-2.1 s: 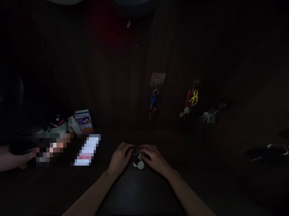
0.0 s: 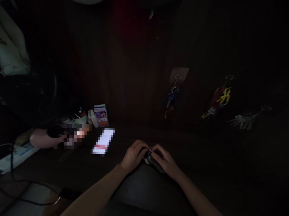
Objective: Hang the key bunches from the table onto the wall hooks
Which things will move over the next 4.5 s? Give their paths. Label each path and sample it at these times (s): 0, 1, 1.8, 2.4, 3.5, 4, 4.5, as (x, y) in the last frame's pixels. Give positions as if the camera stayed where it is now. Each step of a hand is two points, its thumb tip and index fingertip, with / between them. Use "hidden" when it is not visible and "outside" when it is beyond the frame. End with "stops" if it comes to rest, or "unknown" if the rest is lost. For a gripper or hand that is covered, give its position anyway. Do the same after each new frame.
keychain with white Mickey tag and grey fob: (149, 157) (181, 142) (283, 168) outside outside stops
left hand: (146, 149)/(149, 149) (145, 145)/(146, 144) (150, 151)/(149, 151) (151, 154)/(151, 155) stops
right hand: (152, 152)/(152, 155) (194, 139)/(190, 134) outside outside outside (265, 171)/(269, 166) (195, 160)/(188, 157)

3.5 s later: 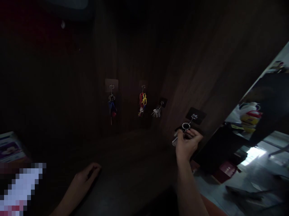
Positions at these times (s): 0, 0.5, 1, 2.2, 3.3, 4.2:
key bunch with blue and red tags: (112, 107) (112, 107) (112, 107) (112, 107) (112, 101) (110, 102)
left hand: (100, 169)/(101, 171) (100, 169)/(102, 171) (99, 168)/(101, 171) (53, 181)/(54, 149) (116, 103)/(112, 100) (109, 88)/(113, 91)
right hand: (180, 130)/(189, 129) (165, 139)/(165, 135) (136, 151)/(132, 152) (158, 153)/(150, 129) (132, 128)/(128, 127) (118, 103)/(112, 93)

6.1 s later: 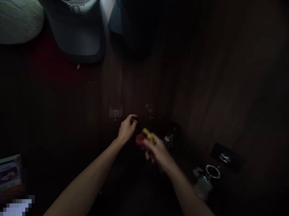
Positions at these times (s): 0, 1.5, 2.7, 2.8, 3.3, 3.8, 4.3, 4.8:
key bunch with red and yellow clips: (145, 140) hidden (129, 192) stops
bunch of silver keys: (168, 140) (168, 134) hidden hidden (168, 122) (163, 135) (162, 130) (155, 158)
key with yellow-green tag: hidden hidden hidden hidden hidden hidden (157, 127) (154, 200)
left hand: (136, 122)/(138, 116) (172, 140)/(171, 138) (168, 139)/(169, 131) (169, 138)/(169, 128) (171, 126)/(172, 127) (165, 139)/(165, 134) (164, 133)/(164, 129) (152, 188)/(151, 193)
right hand: (142, 137)/(141, 136) (178, 144)/(176, 138) (172, 131)/(170, 132) (171, 130)/(170, 132) (171, 131)/(170, 133) (169, 134)/(167, 135) (172, 136)/(171, 136) (172, 128)/(173, 127)

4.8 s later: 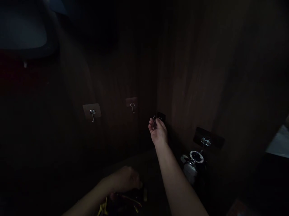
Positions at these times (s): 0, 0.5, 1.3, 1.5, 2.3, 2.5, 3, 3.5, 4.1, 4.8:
keychain with white Mickey tag and grey fob: (191, 168) (191, 168) (191, 168) (188, 166) (176, 165) (177, 162) (171, 139) (122, 210) outside outside
key bunch with red and yellow clips: (111, 205) (111, 205) (111, 205) (111, 205) hidden hidden hidden hidden (88, 210) (89, 205)
bunch of silver keys: (143, 152) (139, 189) hidden hidden (128, 183) stops
black car key bunch: hidden hidden (199, 170) (200, 170) (192, 165) (191, 162) (183, 133) (122, 181) (108, 184) (114, 179)
left hand: (140, 185)/(139, 190) (130, 201)/(133, 203) (139, 204)/(145, 178) (196, 187)/(179, 153) (201, 187)/(200, 182) (204, 186)/(204, 181) (190, 142)/(183, 141) (105, 192)/(106, 179) outside outside
right hand: (155, 119)/(157, 118) (157, 116)/(158, 116) (205, 184)/(210, 170) (198, 183)/(199, 171) (208, 159)/(197, 151) (207, 154)/(199, 155) (202, 158)/(197, 158) (147, 187)/(146, 183) (101, 203)/(101, 188) (111, 195)/(112, 191)

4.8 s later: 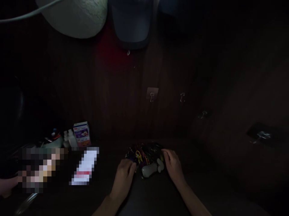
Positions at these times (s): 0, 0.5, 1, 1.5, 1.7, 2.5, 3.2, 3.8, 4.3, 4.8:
keychain with white Mickey tag and grey fob: (152, 169) (152, 169) (158, 171) (177, 178) stops
key bunch with blue and red tags: (130, 157) (133, 162) (133, 162) (133, 162) (133, 162) (133, 162) (130, 166) (128, 164) (122, 160) (122, 160)
key with yellow-green tag: (162, 161) (162, 161) (162, 161) (162, 161) (162, 161) (162, 161) (162, 161) hidden hidden (142, 167)
left hand: (135, 163)/(137, 171) (132, 158)/(128, 170) (146, 173)/(134, 184) (126, 148)/(130, 169) (117, 145)/(124, 166) (128, 159)/(126, 152) (132, 173)/(134, 164) (132, 169)/(134, 161) (145, 171)/(147, 163) (140, 167)/(142, 164)
right hand: (164, 153)/(161, 152) (172, 153)/(172, 157) (159, 174)/(165, 181) (188, 145)/(174, 160) (186, 139)/(175, 156) (167, 157)/(165, 154) (165, 159)/(159, 152) (169, 157)/(166, 152) (156, 161)/(152, 152) (147, 170)/(145, 156)

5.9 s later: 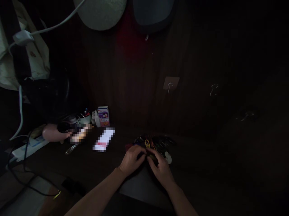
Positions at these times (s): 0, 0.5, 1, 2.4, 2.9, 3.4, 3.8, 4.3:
key with yellow-green tag: (150, 157) (150, 157) (152, 159) (235, 128) (233, 126) (236, 126) stops
left hand: (144, 155)/(147, 155) (144, 154)/(147, 154) (144, 154)/(147, 154) (148, 154)/(149, 154) (148, 153)/(149, 154) (148, 153)/(149, 155) (147, 153)/(149, 154) (151, 163)/(159, 155)
right hand: (149, 158)/(146, 150) (150, 156)/(147, 150) (149, 159)/(146, 153) (233, 123)/(234, 125) (234, 122)/(231, 123) (227, 130)/(227, 131) (198, 142)/(197, 141) (173, 146)/(170, 143)

